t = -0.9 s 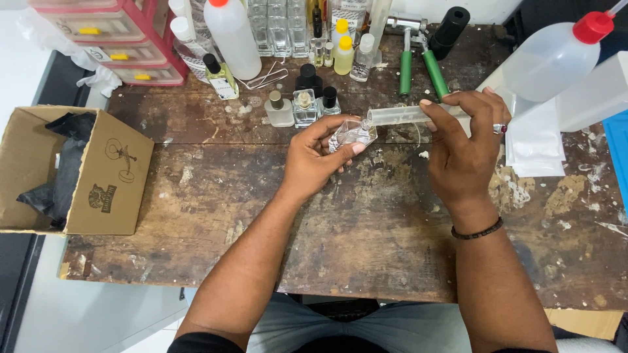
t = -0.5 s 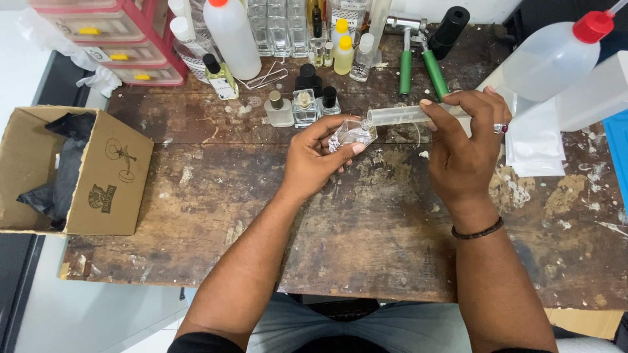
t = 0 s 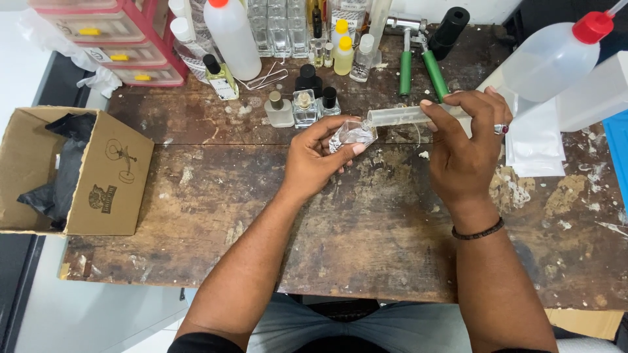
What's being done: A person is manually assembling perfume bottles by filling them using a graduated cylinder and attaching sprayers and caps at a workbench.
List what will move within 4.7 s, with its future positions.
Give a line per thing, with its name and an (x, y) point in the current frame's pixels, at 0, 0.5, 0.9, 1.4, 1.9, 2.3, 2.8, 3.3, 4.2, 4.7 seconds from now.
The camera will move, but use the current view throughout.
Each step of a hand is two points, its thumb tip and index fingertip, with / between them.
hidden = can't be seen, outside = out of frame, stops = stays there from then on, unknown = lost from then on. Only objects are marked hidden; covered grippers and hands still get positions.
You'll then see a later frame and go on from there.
right hand: (431, 113)/(422, 104) (431, 114)/(422, 104) (433, 113)/(422, 104) (433, 113)/(422, 104) (448, 114)/(426, 102) (451, 114)/(426, 102) (448, 112)/(426, 103) (448, 112)/(425, 103) (440, 113)/(422, 103) (438, 114)/(422, 103)

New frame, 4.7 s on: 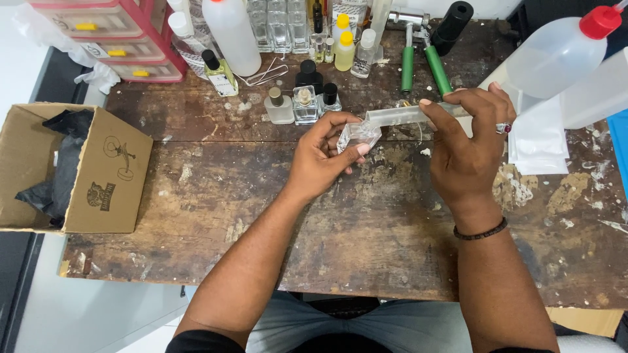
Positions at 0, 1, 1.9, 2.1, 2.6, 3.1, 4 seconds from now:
clear glass perfume bottle: (358, 136) (359, 136) (360, 136) (359, 136) (353, 131) (339, 125) (346, 125)
plastic graduated cylinder: (423, 114) (423, 114) (423, 115) (422, 115) (396, 119) (404, 90) (380, 75)
left hand: (363, 151)/(356, 122) (364, 150)/(357, 123) (364, 151)/(357, 123) (364, 150)/(357, 124) (358, 143)/(349, 117) (347, 135)/(338, 111) (351, 136)/(344, 111)
right hand: (441, 111)/(425, 100) (443, 110)/(423, 102) (445, 109)/(424, 101) (448, 110)/(423, 101) (406, 125)/(399, 112) (405, 102)/(412, 80) (387, 97)/(398, 69)

